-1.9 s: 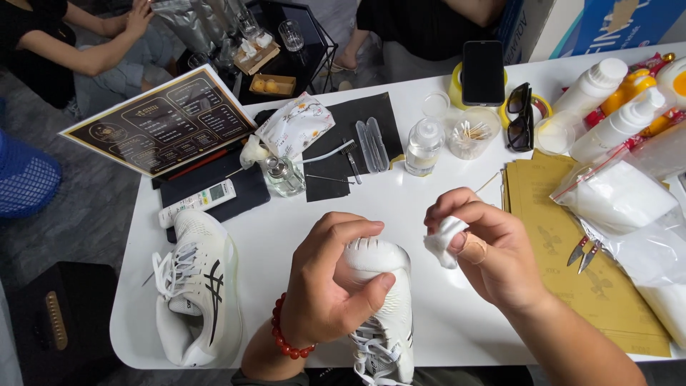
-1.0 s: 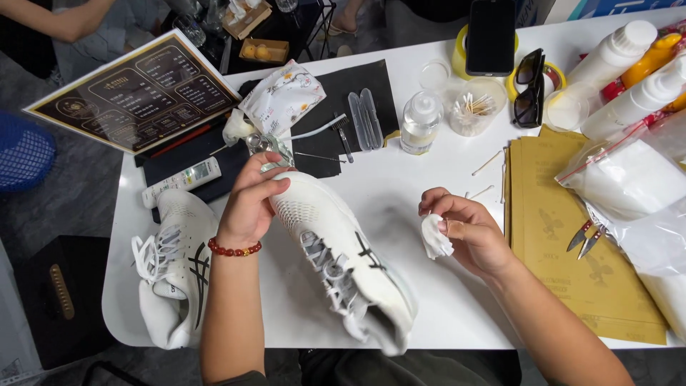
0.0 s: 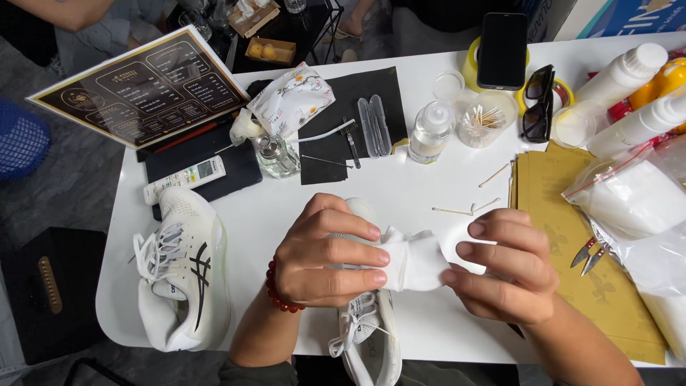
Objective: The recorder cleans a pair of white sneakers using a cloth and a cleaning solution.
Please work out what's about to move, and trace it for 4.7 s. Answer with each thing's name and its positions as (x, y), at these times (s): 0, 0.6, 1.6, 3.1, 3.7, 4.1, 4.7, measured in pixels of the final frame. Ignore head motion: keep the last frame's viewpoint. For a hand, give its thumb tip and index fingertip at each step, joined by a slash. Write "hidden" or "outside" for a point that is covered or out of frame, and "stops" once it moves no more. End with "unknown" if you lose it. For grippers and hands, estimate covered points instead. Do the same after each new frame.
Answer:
small white cloth: (413, 262) (416, 221) (414, 219) (264, 138) stops
left hand: (386, 278)/(379, 277) (406, 222)/(397, 216) (404, 213)/(400, 195) (321, 208)/(325, 200) stops
right hand: (437, 267)/(453, 272) (428, 226)/(440, 219) (431, 222)/(423, 211) (272, 140)/(266, 136) (271, 138)/(273, 132) (272, 136)/(274, 130) (269, 142)/(272, 133)

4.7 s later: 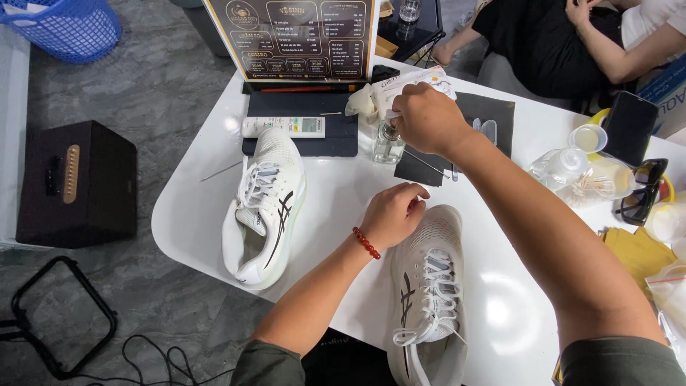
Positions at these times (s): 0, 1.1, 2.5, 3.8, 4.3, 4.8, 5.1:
white sneaker with black stripes: (429, 298) (423, 304) (427, 350) (428, 339) (422, 335) (419, 344) (402, 363)
small white cloth: (392, 115) (519, 234) (536, 345) (529, 325) (511, 328) (516, 344) (526, 345)
left hand: (420, 202)/(424, 198) (445, 224)/(448, 193) (471, 315)/(491, 284) (499, 306)/(501, 278) (483, 298)/(484, 272) (483, 312)/(488, 285) (496, 345)/(498, 312)
right hand: (394, 122)/(399, 115) (521, 241)/(517, 230) (529, 346)/(540, 323) (521, 326)/(528, 306) (510, 334)/(507, 315) (513, 350)/(518, 323) (522, 355)/(521, 325)

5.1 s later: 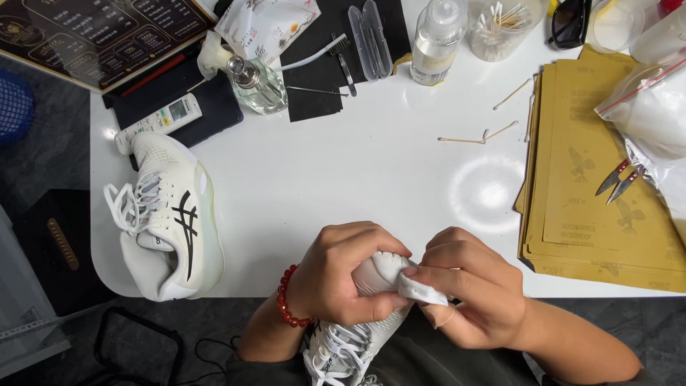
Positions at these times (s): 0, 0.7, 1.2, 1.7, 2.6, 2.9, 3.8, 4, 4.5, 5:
white sneaker with black stripes: (348, 332) (350, 318) (345, 313) (349, 314) (349, 317) (348, 317) (355, 309) (353, 309) (356, 313) (351, 316)
small white cloth: (421, 289) (435, 256) (428, 247) (454, 250) (426, 254) (419, 255) (418, 249) (424, 256) (411, 247) (429, 266)
left hand: (398, 299)/(400, 258) (418, 289)/(407, 240) (417, 284)/(398, 242) (419, 291)/(398, 246) (418, 295)/(397, 250) (414, 295)/(394, 252) (410, 284)/(391, 242) (408, 285)/(391, 242) (406, 291)/(389, 246) (404, 295)/(389, 250)
right hand: (418, 303)/(413, 269) (431, 264)/(419, 249) (426, 256)/(417, 242) (454, 263)/(442, 246) (432, 261)/(413, 256) (428, 262)/(407, 254) (422, 256)/(405, 249) (429, 264)/(412, 255) (416, 255)/(400, 253) (437, 277)/(415, 264)

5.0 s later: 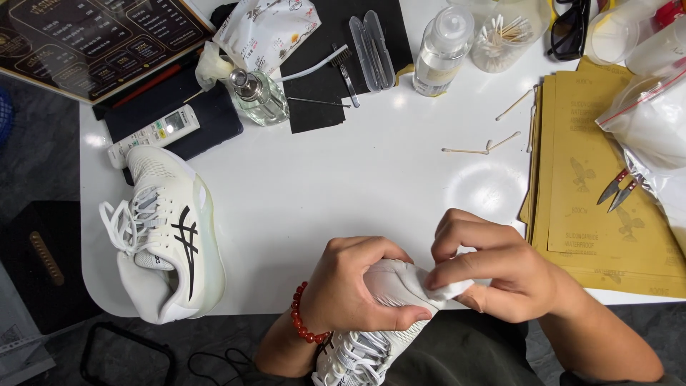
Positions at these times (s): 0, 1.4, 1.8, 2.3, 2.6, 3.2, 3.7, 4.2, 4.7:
white sneaker with black stripes: (367, 338) (370, 313) (364, 313) (363, 301) (365, 307) (365, 312) (357, 324) stops
small white cloth: (449, 286) (412, 266) (407, 272) (407, 265) (414, 273) (392, 262) (368, 277) (371, 286) (384, 268)
left hand: (422, 315)/(403, 266) (342, 254)/(351, 215) (326, 254)/(337, 216) (327, 249)/(340, 212) (326, 260)/(342, 217) (316, 268)/(339, 228) (300, 288)/(329, 231) (315, 284)/(337, 233) (311, 294)/(335, 238)
right hand: (458, 299)/(434, 284) (411, 267)/(400, 253) (413, 271)/(396, 255) (401, 270)/(399, 244) (409, 277)/(402, 258) (389, 274)/(375, 259) (369, 291)/(350, 270) (372, 291)/(355, 272) (387, 275)/(371, 262)

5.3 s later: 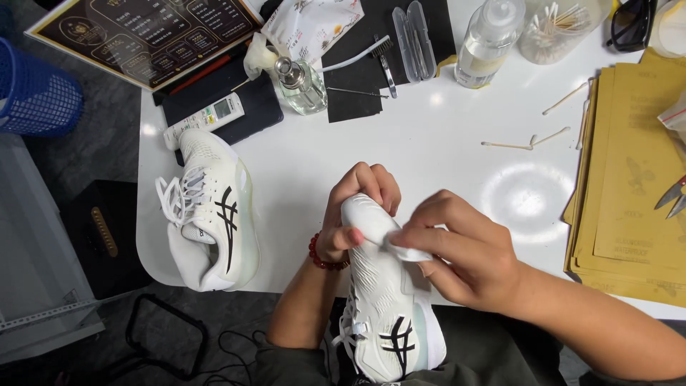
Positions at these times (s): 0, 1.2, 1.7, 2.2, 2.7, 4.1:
white sneaker with black stripes: (388, 295) (398, 280) (391, 281) stops
small white cloth: (408, 250) (424, 247) (434, 265) (425, 235) (434, 264) (421, 277)
left hand: (357, 237)/(372, 202) (371, 212)/(373, 186) (354, 219)/(364, 190) (364, 222)/(367, 190) (358, 217)/(363, 188) (369, 216)/(371, 187)
right hand: (412, 255)/(397, 234) (424, 252)/(417, 228) (429, 268)/(426, 249) (421, 242)/(416, 230) (428, 269)/(428, 255) (428, 281)/(417, 256)

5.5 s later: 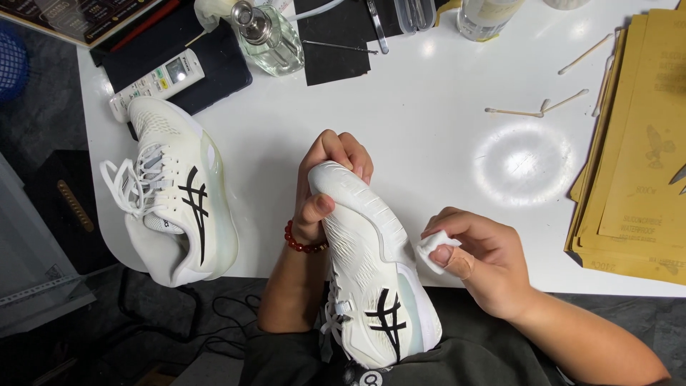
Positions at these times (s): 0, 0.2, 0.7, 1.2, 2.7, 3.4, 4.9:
small white cloth: (435, 251) (426, 252) (408, 247) (416, 263) (425, 234) (417, 212) (360, 186)
left hand: (330, 201)/(342, 168) (331, 201)/(342, 167) (348, 203)/(349, 172) (351, 202)/(351, 171) (363, 194)/(357, 168) (363, 200)/(357, 171) (354, 227)/(351, 172)
right hand: (438, 255)/(428, 242) (427, 249)/(420, 244) (407, 252)/(411, 232) (419, 267)/(412, 246) (420, 240)/(406, 233) (415, 215)/(396, 212) (371, 187)/(351, 181)

